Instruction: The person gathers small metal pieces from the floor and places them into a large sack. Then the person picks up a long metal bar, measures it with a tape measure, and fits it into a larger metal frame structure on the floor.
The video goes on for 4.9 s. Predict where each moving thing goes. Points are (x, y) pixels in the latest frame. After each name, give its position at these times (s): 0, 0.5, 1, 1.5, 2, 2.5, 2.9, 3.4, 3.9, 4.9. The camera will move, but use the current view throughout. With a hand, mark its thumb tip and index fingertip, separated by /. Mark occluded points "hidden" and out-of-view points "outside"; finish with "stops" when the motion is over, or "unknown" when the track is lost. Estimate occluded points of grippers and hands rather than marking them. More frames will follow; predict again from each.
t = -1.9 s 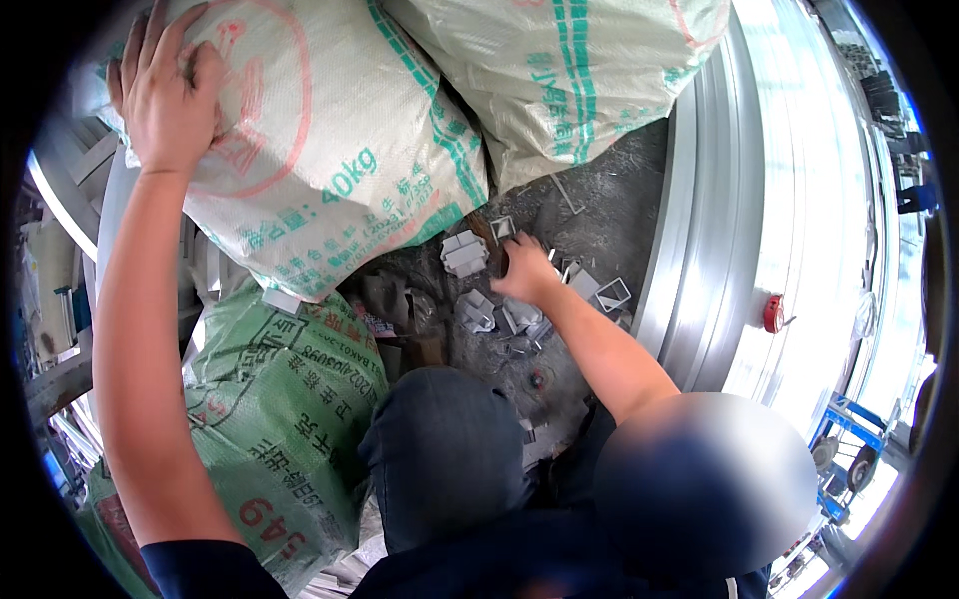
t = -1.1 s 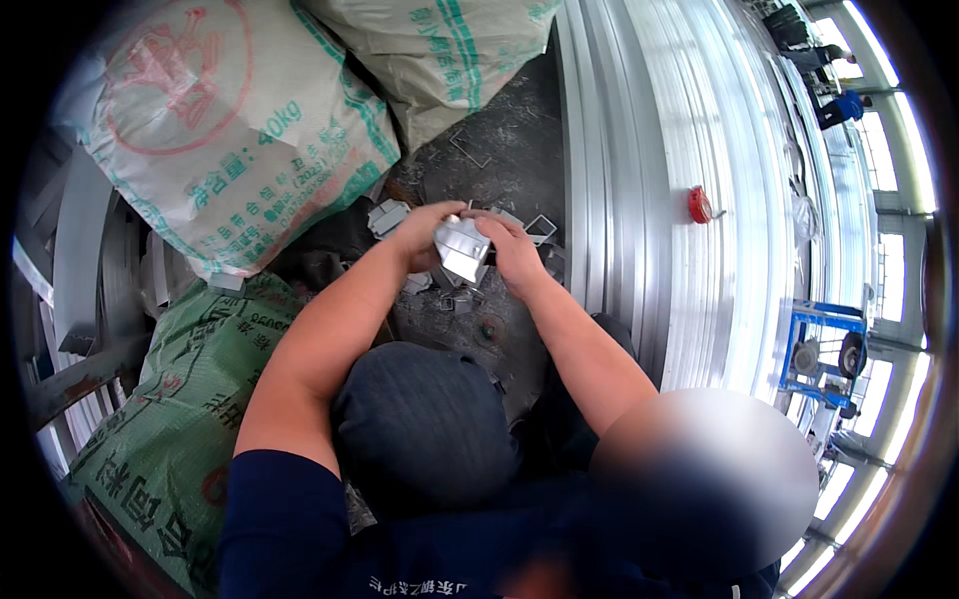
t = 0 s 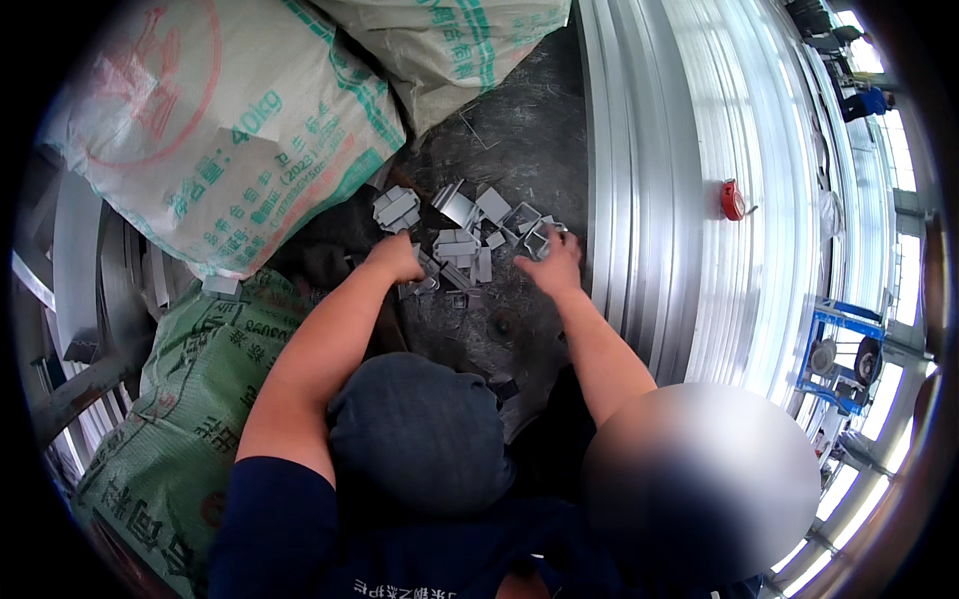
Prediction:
bunch of aluminium offcuts: (477, 240) (477, 240) (481, 244) (466, 229) (468, 232) (479, 246) (543, 144) hidden hidden hidden
left hand: (419, 277)/(404, 243) (424, 288)/(423, 281) (453, 266)/(444, 209) (443, 272)/(448, 215) (449, 267)/(448, 218) (458, 278)/(461, 235) (504, 192)/(506, 134) unknown
right hand: (519, 262)/(551, 223) (535, 261)/(552, 240) (503, 243)/(532, 215) (474, 258)/(498, 223) (481, 261)/(489, 239) (483, 283)/(486, 268) (535, 211)/(535, 185) unknown

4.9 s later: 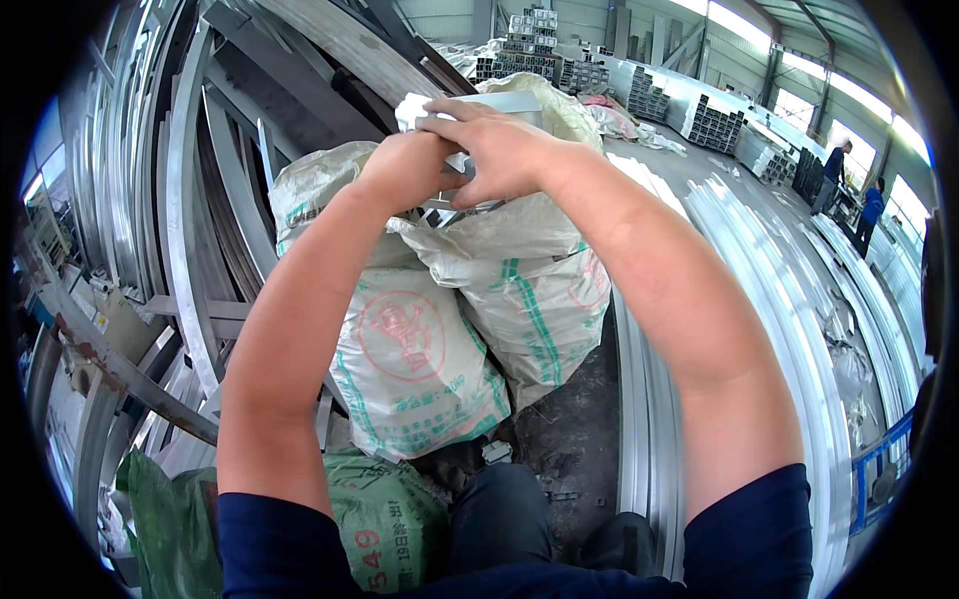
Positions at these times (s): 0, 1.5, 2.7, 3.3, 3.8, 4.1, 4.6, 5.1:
large open white woven sack: (527, 285) (510, 258) (538, 383) stops
bunch of aluminium offcuts: (457, 165) (490, 184) hidden hidden hidden hidden hidden hidden
handful of small aluminium scraps: hidden hidden (535, 503) (536, 495) (542, 490) (539, 491) (544, 489) (566, 486)
dirty dark work glove: hidden hidden (528, 559) (544, 514) stops
left hand: (454, 190)/(459, 158) (355, 157)/(338, 157) (507, 518)/(529, 502) (523, 521)/(544, 503) (501, 523)/(515, 502) (505, 521)/(524, 496) (506, 506)/(512, 499) (566, 476)/(568, 461)
right hand: (464, 187)/(427, 125) (554, 110)/(562, 100) (534, 581)/(521, 578) (581, 548)/(594, 544) (580, 509)/(587, 507) (584, 503)/(593, 499) (560, 512)/(565, 506) (565, 495)/(576, 493)

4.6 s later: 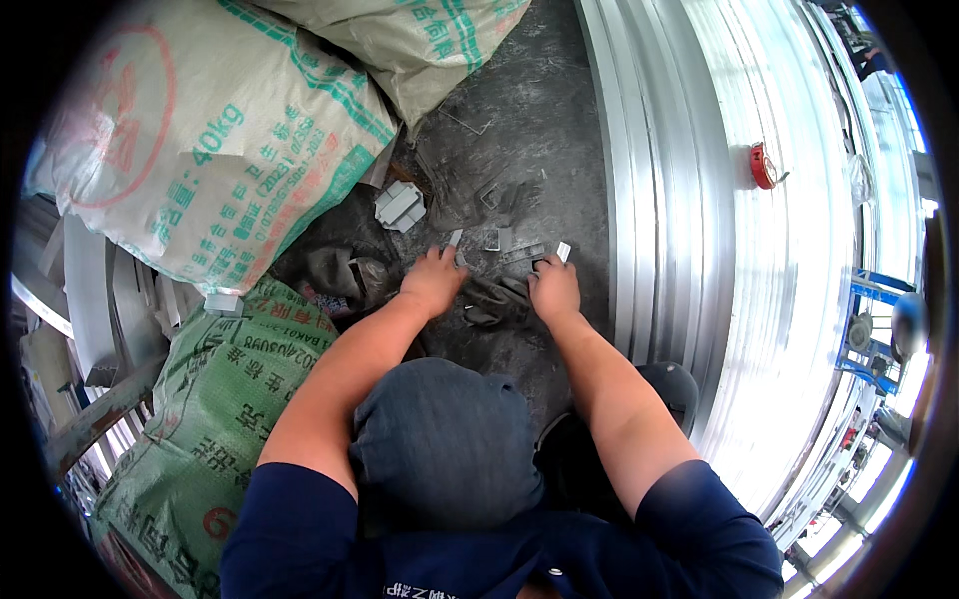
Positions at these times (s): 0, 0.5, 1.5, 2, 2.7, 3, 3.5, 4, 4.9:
large open white woven sack: (427, 45) (427, 45) (427, 45) (427, 45) (427, 45) (427, 45) outside outside outside
handful of small aluminium scraps: (502, 247) (534, 237) hidden hidden hidden hidden hidden hidden hidden
left hand: (450, 289)/(456, 273) (532, 224)/(532, 196) unknown
right hand: (532, 281)/(538, 268) (535, 251)/(551, 244) unknown

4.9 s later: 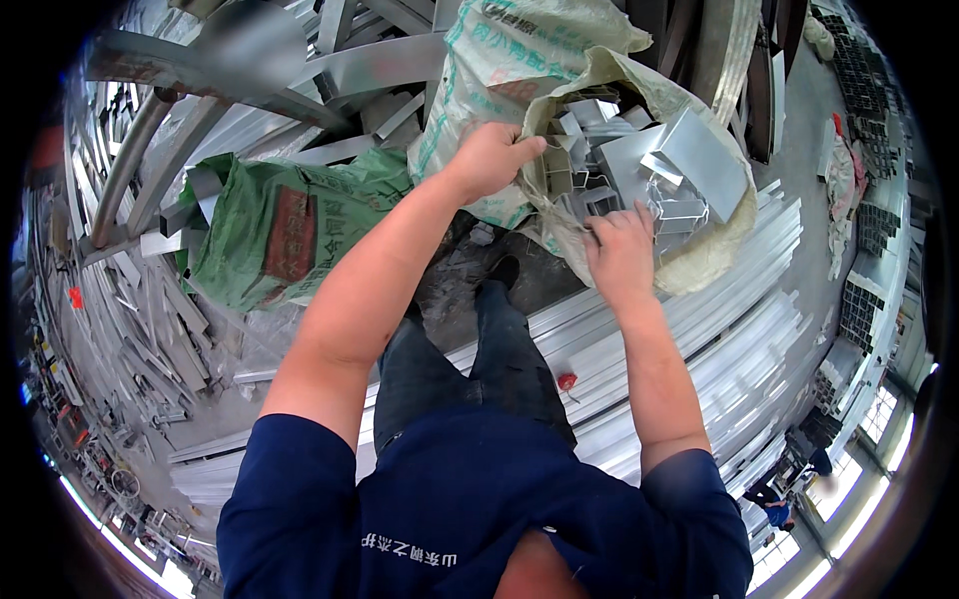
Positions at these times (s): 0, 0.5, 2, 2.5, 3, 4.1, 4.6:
large open white woven sack: (637, 180) (657, 204) stops
short notched aluminium profile piece: (481, 234) (481, 234) (477, 233) (386, 300) hidden (355, 394) (296, 359)
wide ribbed aluminium offcut: hidden hidden hidden (321, 319) (326, 326) (375, 380) (330, 343)
left hand: (540, 141)/(530, 159) (412, 268)/(411, 278) (486, 246)/(488, 242) (403, 315)/(390, 301) (330, 337)/(325, 338) (374, 389)/(379, 388) (319, 353)/(312, 361)
right hand: (588, 239)/(592, 222) (583, 271)/(586, 255) (519, 363)/(519, 353) (520, 348)/(520, 339) (506, 343)/(505, 336) (517, 356)/(516, 343) (480, 321)/(489, 307)

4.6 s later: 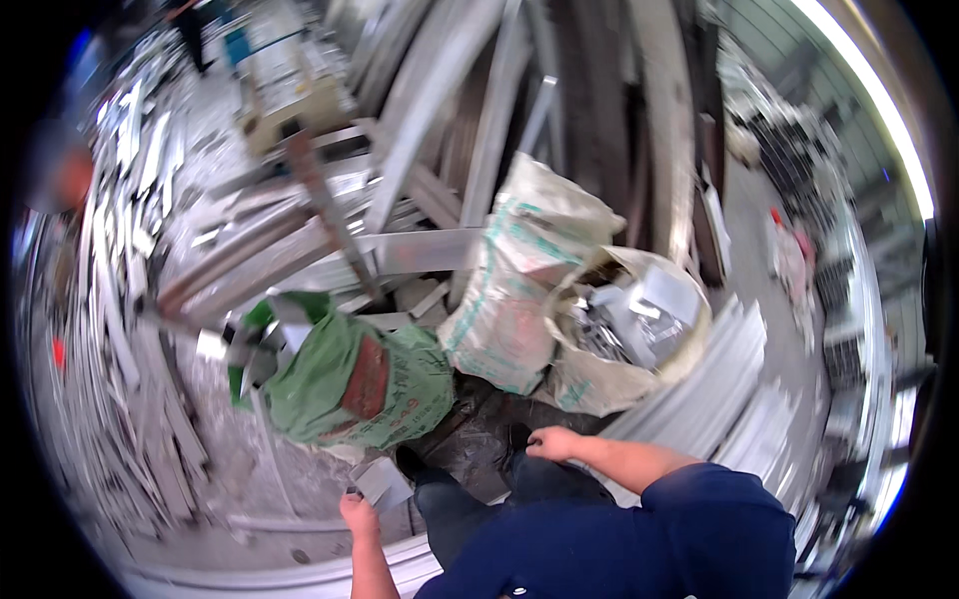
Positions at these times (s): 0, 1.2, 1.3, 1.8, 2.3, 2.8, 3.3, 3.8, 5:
large open white woven sack: (622, 337) (604, 335) (602, 335) (598, 332) (612, 332) stops
short notched aluminium profile piece: (354, 493) (608, 296) (630, 289) (702, 312) (689, 295) (691, 293) hidden hidden hidden
wide ribbed aluminium offcut: (382, 484) (634, 306) (656, 303) (701, 285) stops
left hand: (369, 494)/(362, 501) (624, 310)/(623, 296) (649, 304)/(646, 292) (692, 313)/(696, 305) (687, 309)/(687, 301) (688, 298)/(684, 296) (691, 289)/(690, 285) (623, 279)/(602, 252) (568, 265)/(572, 267)
right hand: (526, 451)/(529, 443) (706, 292)/(704, 291) (706, 312)/(703, 307) (719, 293)/(703, 296) (732, 291)/(721, 293) (726, 274)/(720, 286) (721, 275)/(719, 289) (719, 283)/(712, 287) (734, 285)/(726, 282)

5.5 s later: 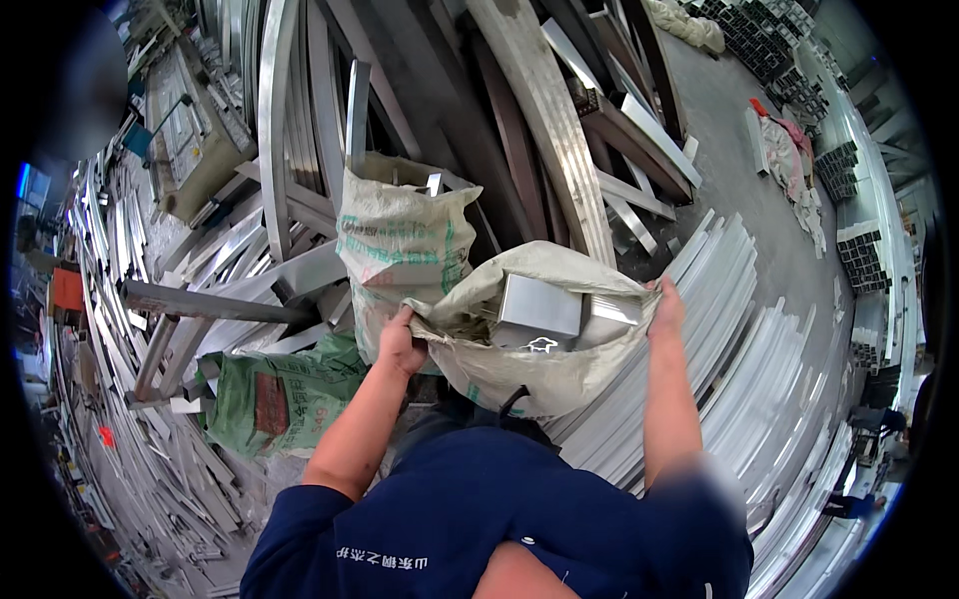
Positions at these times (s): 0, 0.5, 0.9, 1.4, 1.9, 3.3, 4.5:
large open white woven sack: (532, 332) (495, 330) (489, 328) (487, 317) (499, 313) (469, 315) (469, 315)
wide ribbed aluminium offcut: (611, 314) (540, 274) (545, 292) (529, 292) (502, 293) stops
left hand: (417, 311)/(430, 313) (389, 295)/(405, 293) (353, 288)/(368, 278) (361, 292)/(376, 293) (375, 315)/(383, 324) (364, 505)/(364, 514) (398, 537)/(403, 542)
right hand: (668, 274)/(659, 283) (554, 272)/(557, 254) (530, 302)/(542, 275) (508, 264)/(527, 219) (548, 205)/(558, 199) (594, 429)/(597, 435) (539, 403)/(544, 407)

